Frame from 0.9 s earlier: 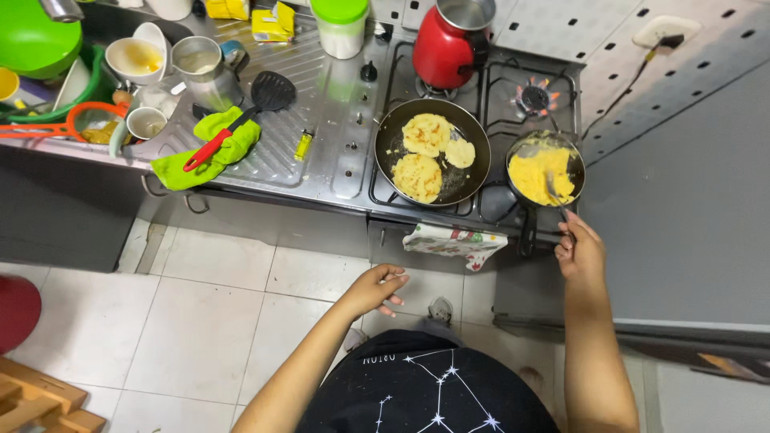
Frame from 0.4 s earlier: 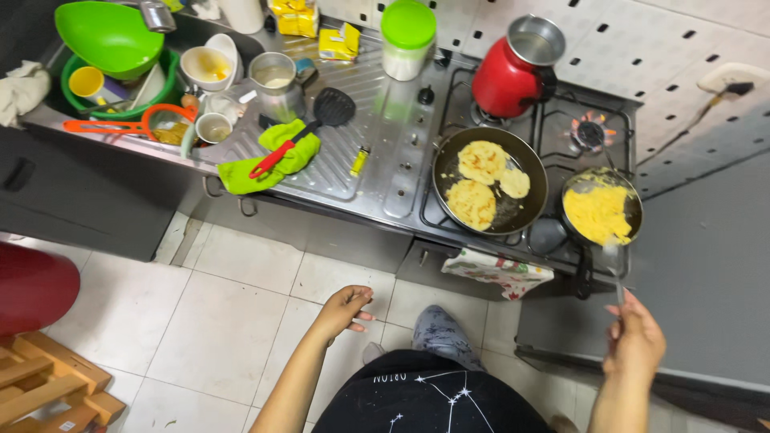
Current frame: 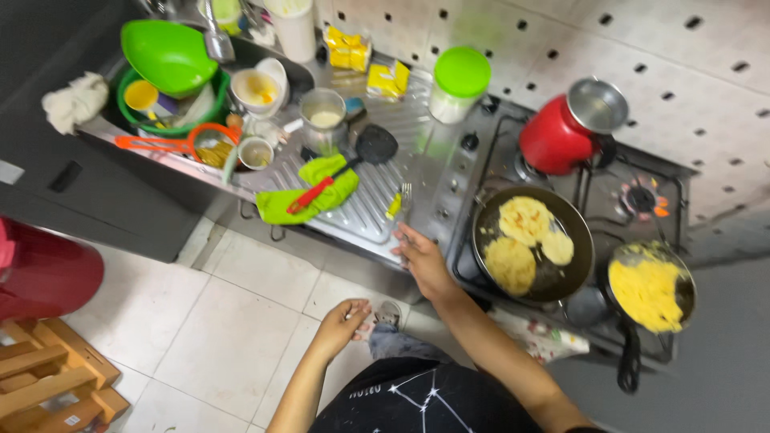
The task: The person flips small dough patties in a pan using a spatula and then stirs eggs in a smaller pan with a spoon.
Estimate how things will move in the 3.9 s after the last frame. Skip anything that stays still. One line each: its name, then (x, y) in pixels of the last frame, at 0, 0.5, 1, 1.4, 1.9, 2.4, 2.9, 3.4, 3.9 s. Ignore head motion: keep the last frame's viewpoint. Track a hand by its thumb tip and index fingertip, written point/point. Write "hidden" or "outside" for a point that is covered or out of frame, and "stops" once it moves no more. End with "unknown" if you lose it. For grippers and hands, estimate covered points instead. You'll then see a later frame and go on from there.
metal fork: (405, 213) (392, 185) stops
small metal pot with blue handle: (324, 120) (324, 120) (334, 116) (437, 69) (713, 172) (688, 188) (684, 178) stops
left hand: (366, 308)/(369, 306) (321, 211)/(308, 201) (354, 128)/(331, 74) (450, 89)/(463, 19) (742, 181)/(766, 123) (710, 196)/(727, 149) (745, 215)/(741, 189) (274, 283)/(301, 298) (293, 358)/(310, 322)
right hand: (402, 243)/(403, 226) (371, 227)/(371, 215) (441, 288)/(434, 282) (499, 332)/(486, 324) (615, 407)/(595, 397) (619, 425)/(591, 420) (576, 394)/(558, 393) (478, 376)/(475, 367) (367, 364)/(372, 344)

